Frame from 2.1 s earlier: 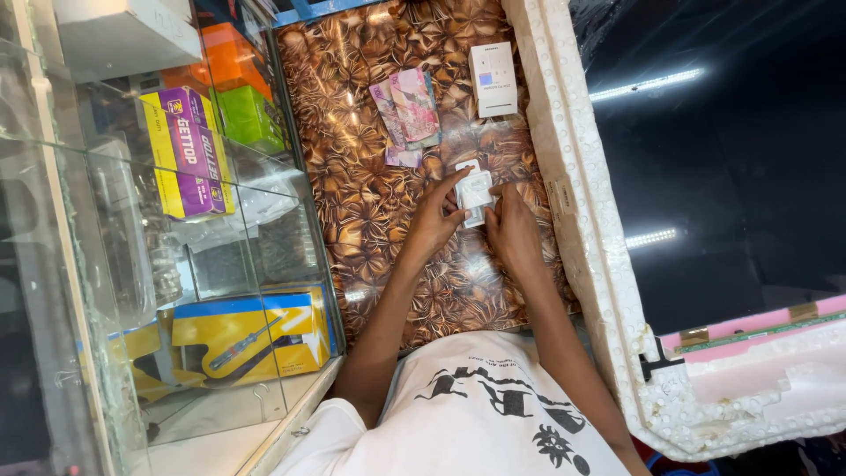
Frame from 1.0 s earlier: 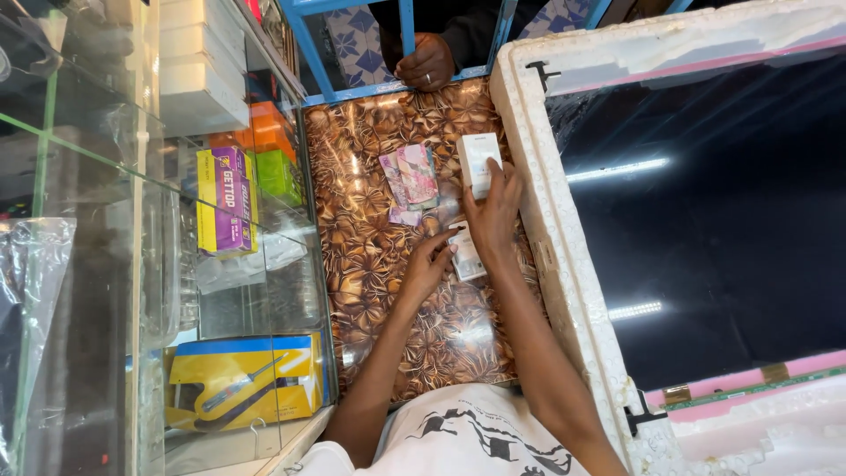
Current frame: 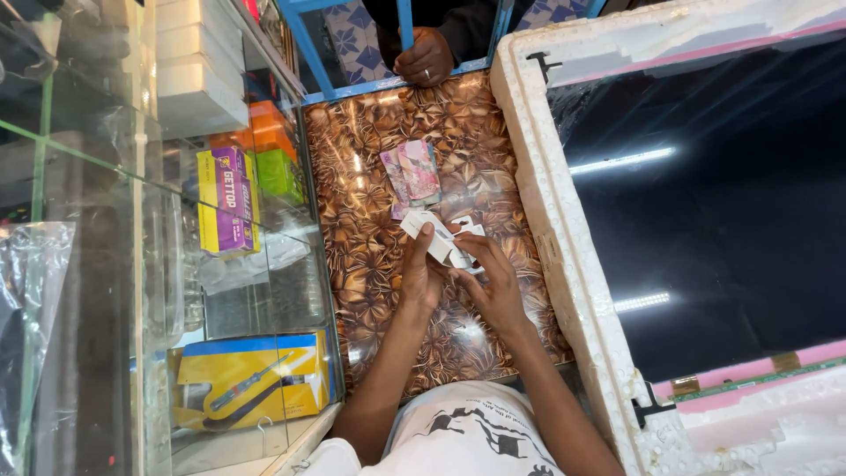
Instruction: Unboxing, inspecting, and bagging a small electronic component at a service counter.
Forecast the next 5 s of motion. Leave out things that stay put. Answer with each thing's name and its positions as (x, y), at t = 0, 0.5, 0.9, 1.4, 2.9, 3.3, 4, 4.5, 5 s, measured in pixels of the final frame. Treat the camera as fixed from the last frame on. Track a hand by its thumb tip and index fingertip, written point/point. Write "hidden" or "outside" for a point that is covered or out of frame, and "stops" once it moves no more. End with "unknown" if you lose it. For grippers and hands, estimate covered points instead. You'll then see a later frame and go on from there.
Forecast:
small white cardboard box: (434, 239) (430, 244) (401, 238) (416, 233) (472, 260) (473, 278) (470, 278) (485, 301) (501, 290)
white plastic tray with charger: (468, 235) (468, 235) (467, 247) (458, 257) (530, 278) (527, 284) (536, 287) (568, 262) (560, 268)
left hand: (427, 225)/(441, 222) (403, 230)/(428, 228) (357, 232)/(399, 226) (379, 224)/(415, 225) (460, 279)/(452, 244) (468, 314)/(477, 262) (455, 265)/(481, 257) (475, 250)/(513, 278) (501, 301)/(506, 259)
right hand: (448, 269)/(451, 241) (481, 248)/(470, 245) (466, 247)/(496, 219) (448, 279)/(467, 255) (516, 276)/(528, 257) (514, 283)/(525, 261) (530, 278)/(536, 259) (572, 252)/(581, 235) (559, 251)/(586, 248)

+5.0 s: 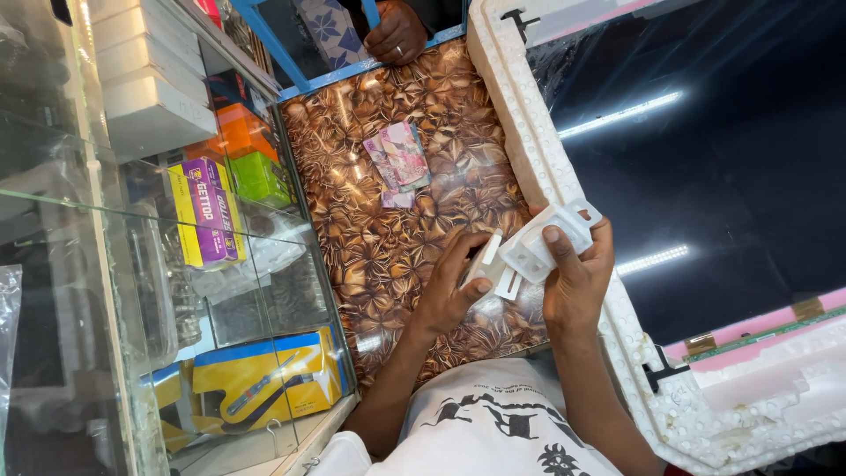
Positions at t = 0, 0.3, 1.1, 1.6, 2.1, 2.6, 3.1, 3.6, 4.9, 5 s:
small white cardboard box: (489, 271) (487, 266) (470, 259) (480, 263) (468, 283) (467, 280) (467, 278) (467, 281) (471, 265) (472, 266)
white plastic tray with charger: (549, 242) (549, 243) (512, 248) (507, 249) (489, 251) (491, 249) (488, 247) (486, 247) (526, 249) (524, 250)
left hand: (489, 283)/(495, 237) (513, 297)/(492, 231) (495, 294)/(477, 228) (491, 282)/(487, 233) (458, 271)/(483, 265) (478, 279)/(487, 273) (483, 282)/(493, 258) (489, 299)/(491, 260) (487, 303)/(464, 234) (487, 309)/(464, 236)
right hand: (545, 225)/(576, 218) (553, 222)/(581, 220) (508, 254)/(527, 204) (482, 255)/(519, 215) (498, 268)/(507, 219) (498, 263)/(514, 225) (494, 259)/(513, 222) (493, 264)/(509, 228) (539, 251)/(566, 202) (536, 252)/(567, 204)

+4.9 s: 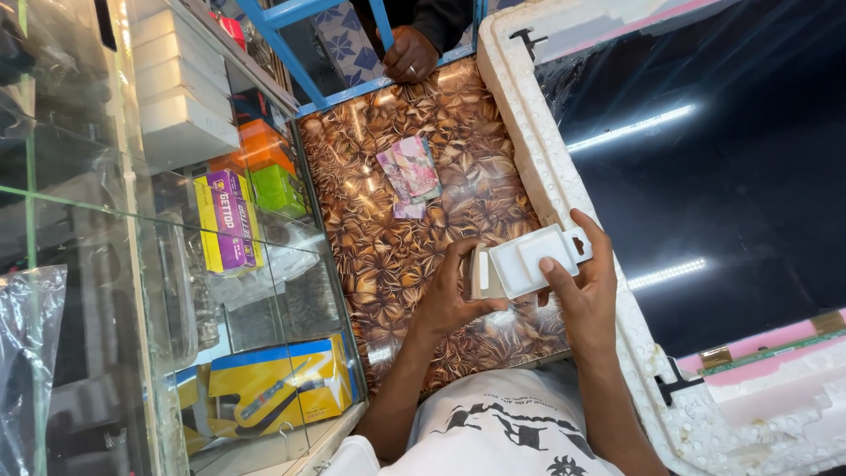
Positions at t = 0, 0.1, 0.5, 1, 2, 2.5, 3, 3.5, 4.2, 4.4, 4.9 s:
small white cardboard box: (482, 274) (483, 276) (486, 271) (486, 274) (481, 301) (484, 304) (481, 310) (481, 314) (481, 309) (464, 303) (429, 290)
white plastic tray with charger: (537, 258) (535, 259) (531, 262) (522, 262) (504, 276) (505, 275) (502, 273) (504, 277) (537, 255) (535, 259) (519, 257)
left hand: (499, 311)/(476, 244) (499, 317)/(476, 246) (510, 316)/(478, 235) (518, 313)/(496, 231) (468, 298)/(506, 248) (483, 297)/(514, 253) (494, 300)/(507, 276) (501, 310)/(514, 269) (475, 283)/(519, 279) (482, 269)/(490, 273) (462, 255)/(489, 230)
right hand: (549, 259)/(576, 212) (547, 260)/(576, 214) (524, 276)/(572, 235) (509, 281)/(546, 229) (513, 288)/(516, 243) (514, 290)/(527, 250) (511, 287)/(524, 245) (510, 293)/(522, 254) (552, 255)/(549, 235) (555, 255)/(541, 235) (533, 260)/(528, 243)

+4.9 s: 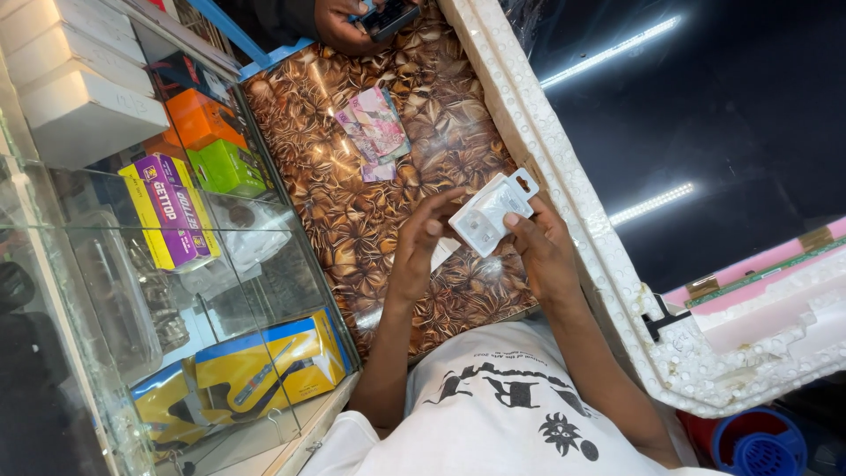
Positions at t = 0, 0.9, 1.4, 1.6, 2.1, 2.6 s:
white plastic tray with charger: (492, 213) (484, 209) (465, 220) stops
left hand: (428, 219)/(458, 186) (473, 226)/(465, 193) (438, 201)/(448, 206) (442, 202)/(455, 190) (429, 204)/(449, 189) (430, 206)/(449, 191)
right hand: (507, 214)/(502, 195) (481, 235)/(527, 164) (469, 242)/(477, 189) (470, 236)/(475, 194) (471, 234)/(464, 196) (479, 235)/(465, 203)

